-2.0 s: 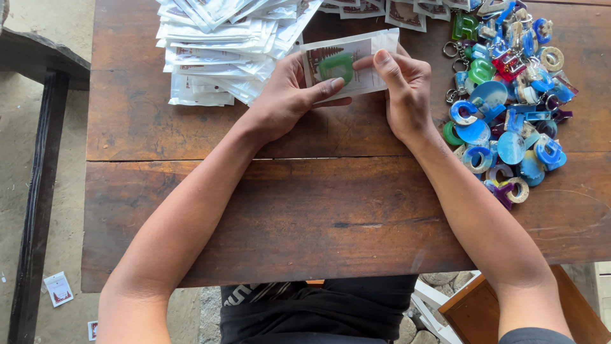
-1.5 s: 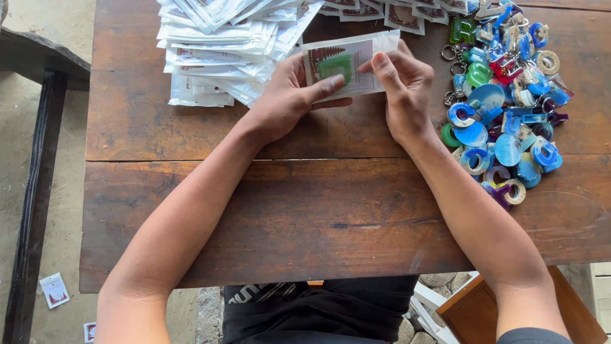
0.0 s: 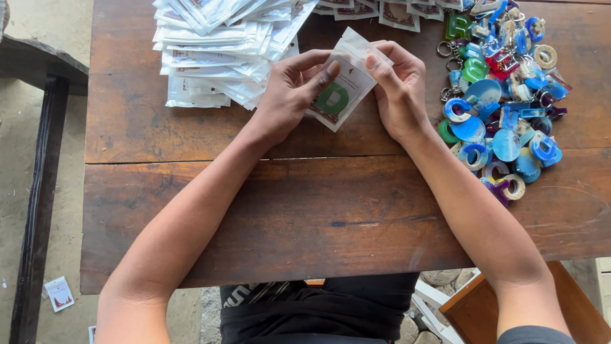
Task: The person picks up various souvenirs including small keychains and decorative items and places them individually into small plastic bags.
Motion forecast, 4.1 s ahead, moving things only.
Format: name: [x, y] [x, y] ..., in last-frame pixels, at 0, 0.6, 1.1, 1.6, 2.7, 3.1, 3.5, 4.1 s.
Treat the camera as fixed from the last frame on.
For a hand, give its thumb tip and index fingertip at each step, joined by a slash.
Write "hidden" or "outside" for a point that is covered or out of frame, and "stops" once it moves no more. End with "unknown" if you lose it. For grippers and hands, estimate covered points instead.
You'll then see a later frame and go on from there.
plastic bag with green letter D keychain: [344, 80] [342, 86] [343, 82] [334, 61] [357, 46] [338, 36] [347, 47] [344, 67]
left hand: [337, 68]/[349, 60] [340, 74]/[351, 73] [338, 72]/[349, 70] [314, 49]/[328, 39] [346, 81]/[348, 89] [346, 83]/[352, 80] [364, 109]/[362, 103] [343, 88]/[342, 87]
right hand: [370, 59]/[363, 59] [367, 62]/[366, 71] [371, 60]/[368, 62] [343, 74]/[341, 71] [378, 51]/[371, 62] [367, 59]/[366, 71] [398, 46]/[385, 65] [391, 44]/[390, 65]

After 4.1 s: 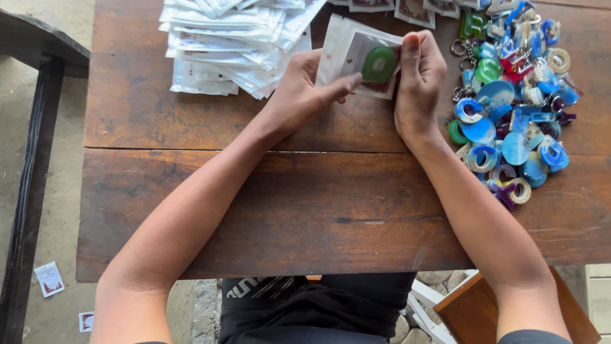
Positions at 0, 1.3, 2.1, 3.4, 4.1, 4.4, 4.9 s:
plastic bag with green letter D keychain: [361, 59] [352, 95] [356, 72] stops
left hand: [360, 81]/[358, 80] [336, 44]/[364, 70] [366, 66]/[328, 91] [353, 46]/[341, 79] [354, 43]/[344, 86] [360, 47]/[345, 86] [358, 46]/[350, 85]
right hand: [412, 38]/[406, 60] [380, 50]/[377, 73] [393, 38]/[387, 49] [401, 28]/[390, 62] [400, 31]/[391, 71] [401, 27]/[389, 33] [401, 32]/[380, 37]

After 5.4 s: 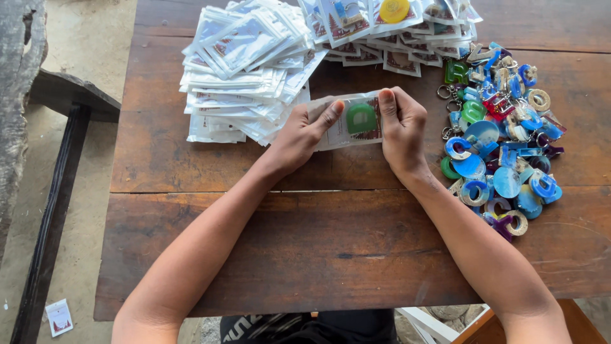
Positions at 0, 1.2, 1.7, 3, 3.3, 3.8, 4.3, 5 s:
plastic bag with green letter D keychain: [347, 120] [347, 120] [361, 76] [345, 110] [347, 111] [347, 115] [347, 119] [363, 91]
left hand: [349, 96]/[364, 112] [345, 100]/[357, 107] [338, 97]/[349, 111] [334, 88]/[345, 119] [334, 90]/[348, 121] [334, 90]/[339, 131] [342, 92]/[355, 124] [358, 115]/[356, 134]
right hand: [386, 87]/[373, 113] [379, 90]/[371, 109] [384, 91]/[385, 103] [368, 98]/[359, 113] [371, 100]/[365, 122] [367, 102]/[363, 140] [369, 102]/[367, 138] [372, 87]/[360, 124]

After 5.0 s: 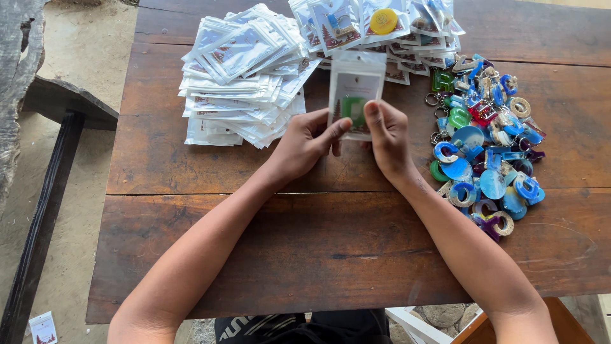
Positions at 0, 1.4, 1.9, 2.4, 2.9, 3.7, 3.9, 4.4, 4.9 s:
plastic bag with green letter D keychain: [355, 97] [357, 71] [398, 2] [384, 6] outside [403, 2] stops
left hand: [350, 119]/[349, 137] [344, 112]/[338, 142] [345, 118]/[339, 145] [345, 115]/[339, 142] [345, 114]/[335, 141] stops
right hand: [364, 93]/[352, 128] [388, 89]/[374, 96] [408, 33]/[415, 17] [407, 13]/[409, 1] [401, 13]/outside [429, 11]/[432, 11] [437, 5]/[436, 8] [342, 57]/[337, 26] [329, 40]/[326, 34]

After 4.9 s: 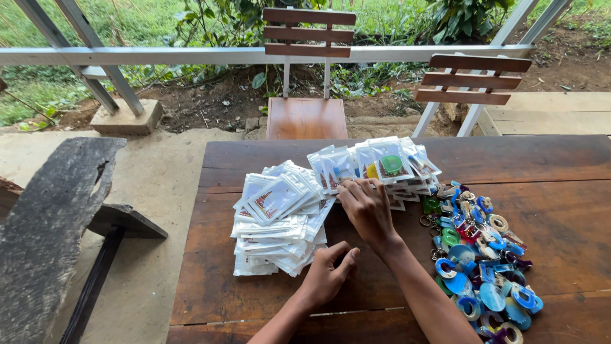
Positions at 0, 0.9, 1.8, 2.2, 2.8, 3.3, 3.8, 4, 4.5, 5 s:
empty printed plastic bag: [318, 216] [318, 216] [318, 216] [327, 230] [349, 236] [354, 253] [355, 269] [352, 265] [352, 267] [355, 273]
blue and white letter keychain: [446, 269] [446, 269] [446, 269] [446, 269] [446, 269] [446, 269] [446, 269] [446, 269] [433, 269] [417, 272]
left hand: [358, 250]/[350, 270] [360, 255]/[339, 271] [388, 315]/[359, 316] [386, 315]/[366, 317] [362, 282]/[351, 294] [357, 257]/[351, 253] [355, 253]/[354, 262] [346, 246]/[347, 257] [349, 249]/[350, 253] [357, 255]/[360, 247]
right hand: [341, 192]/[338, 190] [356, 227]/[350, 221] [325, 246]/[316, 237] [335, 249]/[329, 249] [356, 243]/[355, 244] [346, 263]/[349, 257] [387, 261]/[379, 255] [434, 262]/[434, 250] [437, 279]/[437, 276] [412, 280]/[416, 277]

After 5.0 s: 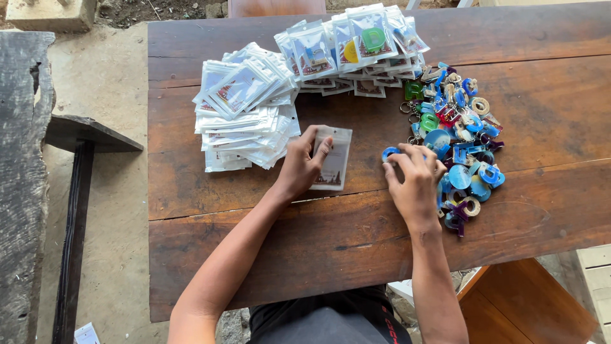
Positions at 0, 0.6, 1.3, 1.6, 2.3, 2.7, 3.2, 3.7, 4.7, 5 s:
empty printed plastic bag: [328, 159] [325, 187] [337, 167] [318, 162] [315, 160] [315, 160] [314, 155] [331, 150] [323, 154] [327, 168]
blue and white letter keychain: [391, 156] [356, 143] [347, 129] [347, 128] [347, 127] [347, 127] [347, 127] [341, 129] [346, 126] [351, 123]
left hand: [331, 141]/[334, 133] [335, 175]/[332, 156] [355, 185]/[340, 149] [337, 179]/[342, 159] [342, 175]/[335, 146] [340, 173]/[332, 134] [338, 164]/[329, 140] [340, 164]/[341, 144] [344, 162]/[335, 135] [356, 180]/[350, 155]
right hand: [385, 163]/[390, 161] [352, 154]/[357, 150] [341, 140]/[345, 136] [341, 138]/[345, 135] [341, 136]/[345, 133] [341, 136]/[343, 133] [340, 136]/[343, 133] [338, 142]/[338, 135] [342, 137]/[346, 128] [354, 126]/[351, 121]

